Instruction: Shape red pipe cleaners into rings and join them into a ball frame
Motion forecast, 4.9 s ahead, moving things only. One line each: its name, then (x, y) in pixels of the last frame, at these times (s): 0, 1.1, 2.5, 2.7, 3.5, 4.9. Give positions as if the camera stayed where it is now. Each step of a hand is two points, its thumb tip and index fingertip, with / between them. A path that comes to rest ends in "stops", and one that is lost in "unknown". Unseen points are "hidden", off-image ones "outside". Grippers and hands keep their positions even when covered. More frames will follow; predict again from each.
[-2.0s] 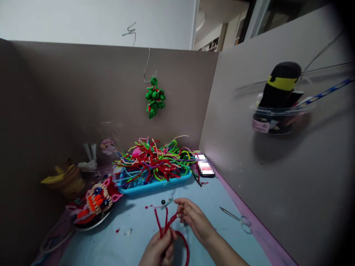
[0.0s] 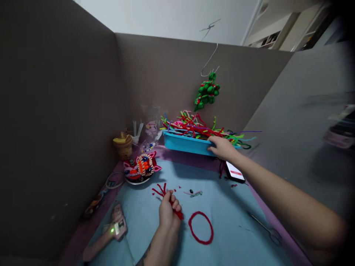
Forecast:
blue plastic tray: (200, 145) (186, 170) (185, 167) stops
pile of multicolored pipe cleaners: (200, 129) (187, 150) (187, 150) (187, 150) (187, 150) (182, 143)
bunch of red pipe cleaners: (168, 198) (168, 195) (172, 175) (171, 174) (194, 195) (174, 197)
left hand: (170, 191)/(171, 192) (171, 188)/(172, 189) (177, 164)/(174, 172) (175, 165)/(174, 170) (203, 198)/(202, 198) (171, 190)/(177, 193)
right hand: (209, 148)/(207, 146) (209, 173)/(206, 169) (224, 149)/(224, 140) (218, 149)/(218, 141) (198, 192)/(193, 180) (193, 143)/(188, 136)

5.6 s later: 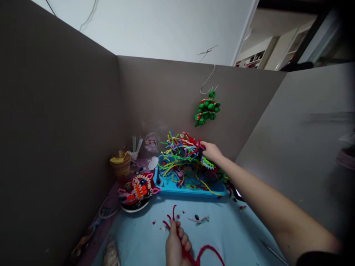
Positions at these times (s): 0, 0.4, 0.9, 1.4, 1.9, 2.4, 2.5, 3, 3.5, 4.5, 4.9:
pile of multicolored pipe cleaners: (187, 154) (186, 167) (195, 171) stops
bunch of red pipe cleaners: (175, 229) (178, 226) (201, 229) outside outside outside outside outside outside (195, 258) outside
left hand: (171, 216)/(178, 224) (174, 217)/(181, 223) (212, 227)/(210, 233) outside outside outside outside outside outside (198, 245)/(193, 241) outside
right hand: (204, 151)/(198, 144) (182, 181)/(183, 164) (220, 224)/(208, 218) outside outside outside outside outside outside outside outside

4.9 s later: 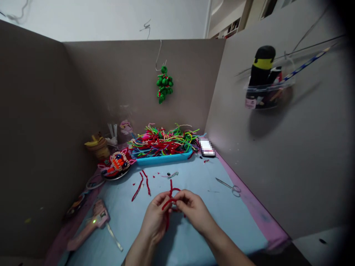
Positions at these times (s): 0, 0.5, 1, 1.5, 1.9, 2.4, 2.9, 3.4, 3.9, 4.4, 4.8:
bunch of red pipe cleaners: (170, 202) (174, 204) (174, 204) (173, 206) (170, 188) (170, 179) (168, 179) (170, 179) (169, 180) (111, 170) (117, 168)
short red pipe cleaner: (147, 183) (147, 183) (147, 183) (147, 183) (147, 183) (147, 183) (147, 183) (147, 183) (147, 183) (147, 183) (144, 173)
left hand: (174, 198)/(170, 193) (179, 206)/(174, 200) (180, 204)/(175, 205) (181, 208)/(174, 202) (178, 189)/(169, 185) (173, 180)/(168, 176) (170, 178)/(164, 176) (171, 178)/(164, 174) (171, 178)/(163, 175) (113, 171)/(111, 169) (120, 170)/(117, 169)
right hand: (174, 201)/(174, 200) (176, 207)/(178, 206) (180, 211)/(180, 205) (177, 211)/(179, 207) (171, 187)/(173, 187) (170, 174)/(173, 179) (169, 183)/(171, 182) (172, 183)/(173, 184) (171, 182)/(172, 184) (155, 184)/(154, 186) (147, 181)/(146, 174)

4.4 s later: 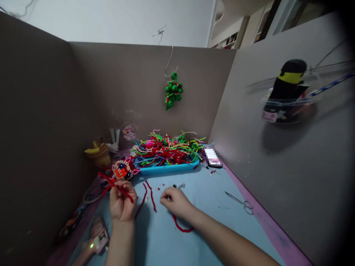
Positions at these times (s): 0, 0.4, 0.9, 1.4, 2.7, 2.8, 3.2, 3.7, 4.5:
bunch of red pipe cleaners: (115, 184) (120, 180) (141, 180) (174, 189) (170, 189) (170, 189) (161, 186) (165, 188) (172, 190)
short red pipe cleaner: (152, 196) (148, 184) (163, 178) hidden hidden hidden hidden hidden hidden
left hand: (117, 185)/(114, 182) (123, 182)/(121, 182) (144, 182)/(141, 179) (175, 190)/(172, 190) (171, 188)/(163, 187) (171, 189)/(163, 187) (162, 185)/(152, 186) (165, 186)/(157, 188) (172, 189)/(166, 184)
right hand: (162, 199)/(161, 201) (152, 194)/(150, 186) (164, 182)/(161, 178) (175, 191)/(176, 189) (172, 196)/(174, 195) (172, 196)/(174, 196) (173, 195)/(173, 194) (173, 196)/(171, 192) (175, 194)/(171, 193)

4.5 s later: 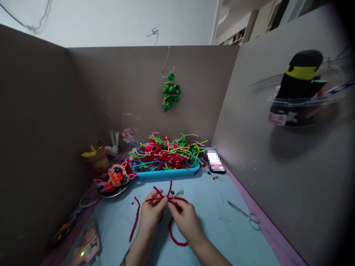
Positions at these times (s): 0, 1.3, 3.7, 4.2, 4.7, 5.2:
bunch of red pipe cleaners: (167, 198) (165, 213) (148, 195) (146, 193) (161, 197) (162, 199)
left hand: (167, 197)/(162, 191) (163, 213)/(157, 212) (150, 192)/(147, 192) (147, 191)/(144, 191) (160, 195)/(155, 195) (163, 198)/(157, 196)
right hand: (170, 204)/(166, 201) (171, 212)/(173, 216) unknown

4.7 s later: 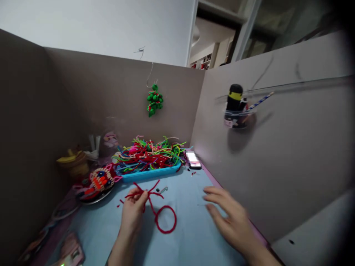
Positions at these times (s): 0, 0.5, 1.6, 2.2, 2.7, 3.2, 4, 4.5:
bunch of red pipe cleaners: (148, 193) (148, 194) (156, 199) (162, 207) (158, 197) (163, 190) (163, 191) (168, 185)
left hand: (147, 191)/(141, 192) (150, 193)/(144, 193) (158, 198)/(152, 197) (165, 210)/(159, 203) (159, 198)/(152, 193) (162, 200)/(159, 203) (152, 194)/(151, 202) (150, 190)/(150, 194)

